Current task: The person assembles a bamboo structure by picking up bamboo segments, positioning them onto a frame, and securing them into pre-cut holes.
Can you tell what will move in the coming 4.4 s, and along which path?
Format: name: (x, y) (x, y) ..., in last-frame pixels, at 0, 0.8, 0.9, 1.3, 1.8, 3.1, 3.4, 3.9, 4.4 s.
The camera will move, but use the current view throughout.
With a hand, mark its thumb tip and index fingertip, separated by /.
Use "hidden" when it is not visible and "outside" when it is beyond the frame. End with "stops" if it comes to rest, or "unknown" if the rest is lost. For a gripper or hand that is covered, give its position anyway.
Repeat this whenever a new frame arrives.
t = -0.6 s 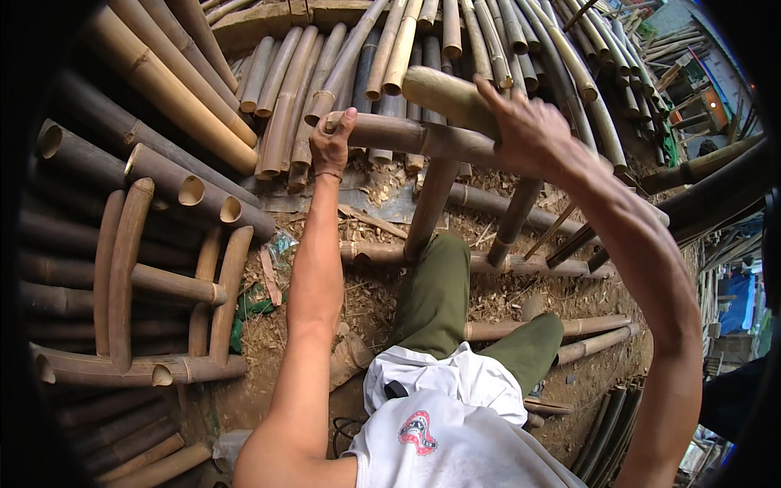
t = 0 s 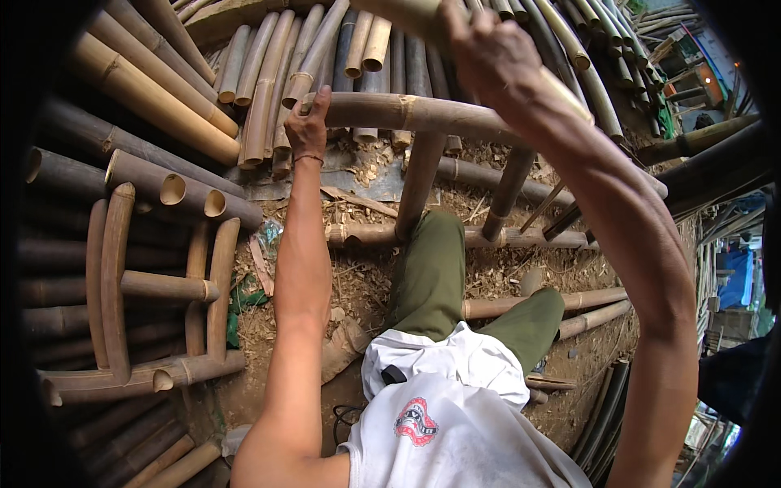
short thick greenish bamboo mallet: (470, 37) (635, 189) (635, 197) (650, 195) (645, 174) (653, 260) (679, 267) (682, 238) (686, 231)
left hand: (327, 88)/(321, 97) (324, 116)/(312, 92) (432, 147)/(432, 90) (518, 173)/(508, 130) (519, 173)/(508, 130) (535, 212)/(531, 167) (588, 210)/(577, 182) (578, 199)/(569, 179) (578, 203)/(568, 181)
right hand: (470, 55)/(452, 20) (626, 201)/(628, 158) (632, 219)/(636, 172) (639, 210)/(657, 169) (629, 201)/(657, 164) (639, 275)/(664, 243) (673, 274)/(689, 247) (677, 240)/(688, 220) (672, 234)/(691, 226)

